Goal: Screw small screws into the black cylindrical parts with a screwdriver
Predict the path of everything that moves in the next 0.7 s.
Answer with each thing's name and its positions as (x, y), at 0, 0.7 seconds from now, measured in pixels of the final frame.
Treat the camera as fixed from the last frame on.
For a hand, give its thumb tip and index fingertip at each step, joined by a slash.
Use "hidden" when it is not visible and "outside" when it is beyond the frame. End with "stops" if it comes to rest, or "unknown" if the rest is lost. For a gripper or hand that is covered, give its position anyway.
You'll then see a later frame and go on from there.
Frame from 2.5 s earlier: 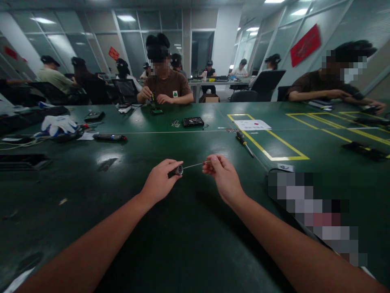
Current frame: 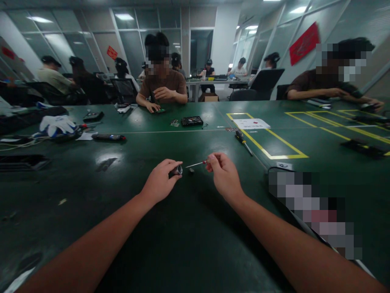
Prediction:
small red-handled screwdriver: (203, 163) (216, 151)
left hand: (179, 175)/(184, 163) (188, 178)/(190, 167)
right hand: (211, 154)/(208, 159) (223, 147)/(221, 148)

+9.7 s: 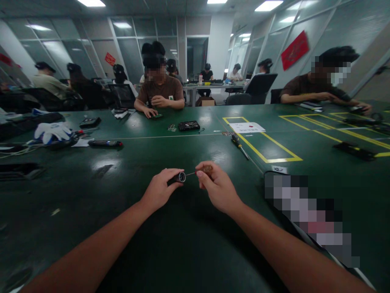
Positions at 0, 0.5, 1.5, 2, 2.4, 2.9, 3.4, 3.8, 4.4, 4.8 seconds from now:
right hand: (197, 171)/(195, 170) (204, 165)/(202, 166) (205, 162)/(203, 167) (207, 161)/(203, 166) (207, 162)/(205, 166) (209, 160)/(206, 163) (202, 166)/(196, 172) (203, 164)/(200, 167) (210, 159)/(207, 163) (204, 163)/(201, 165)

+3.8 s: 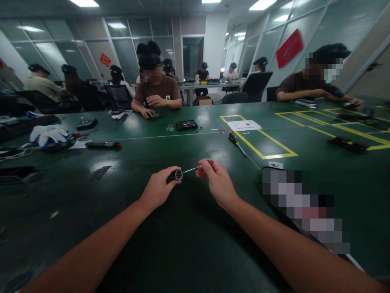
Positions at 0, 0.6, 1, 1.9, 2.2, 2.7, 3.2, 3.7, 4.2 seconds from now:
small red-handled screwdriver: (197, 168) (199, 166) (197, 167) (200, 167) (200, 166) (194, 170) (195, 170) (203, 161) (215, 151)
black cylindrical part: (177, 174) (176, 173) (176, 173) (177, 173) (177, 173) (175, 173) (175, 174) (174, 173) (189, 178)
left hand: (179, 180)/(182, 169) (179, 180)/(180, 166) (179, 179)/(180, 166) (179, 178)/(181, 167) (179, 179)/(181, 167) (177, 177)/(180, 167) (178, 179)/(180, 168) (178, 178)/(179, 166) (195, 180)/(196, 178)
right hand: (201, 161)/(198, 164) (207, 156)/(205, 161) (202, 161)/(199, 162) (208, 157)/(205, 164) (207, 156)/(204, 162) (196, 168)/(193, 167) (198, 165)/(195, 166) (209, 154)/(207, 157) (224, 145)/(221, 149)

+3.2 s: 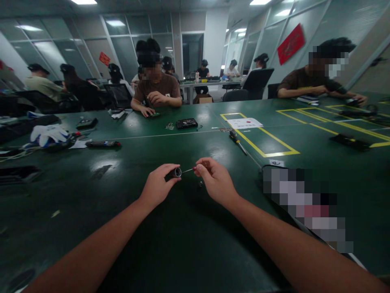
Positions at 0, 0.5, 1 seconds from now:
small red-handled screwdriver: (195, 168) (203, 160) (215, 149)
black cylindrical part: (175, 173) (174, 172) (189, 177)
left hand: (178, 177)/(180, 167) (178, 177)/(179, 165) (195, 179)/(196, 177)
right hand: (198, 164)/(195, 165) (209, 152)/(207, 156) (224, 144)/(221, 147)

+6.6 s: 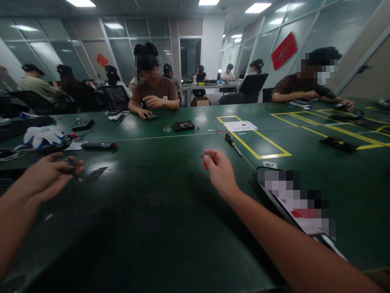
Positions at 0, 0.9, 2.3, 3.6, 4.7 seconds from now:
small red-handled screwdriver: (204, 157) (191, 171) (187, 175) (187, 174) (185, 177)
right hand: (203, 155)/(203, 153) (194, 168)/(192, 165) (191, 174)/(188, 171) (191, 175)/(188, 171) (189, 177)/(187, 174)

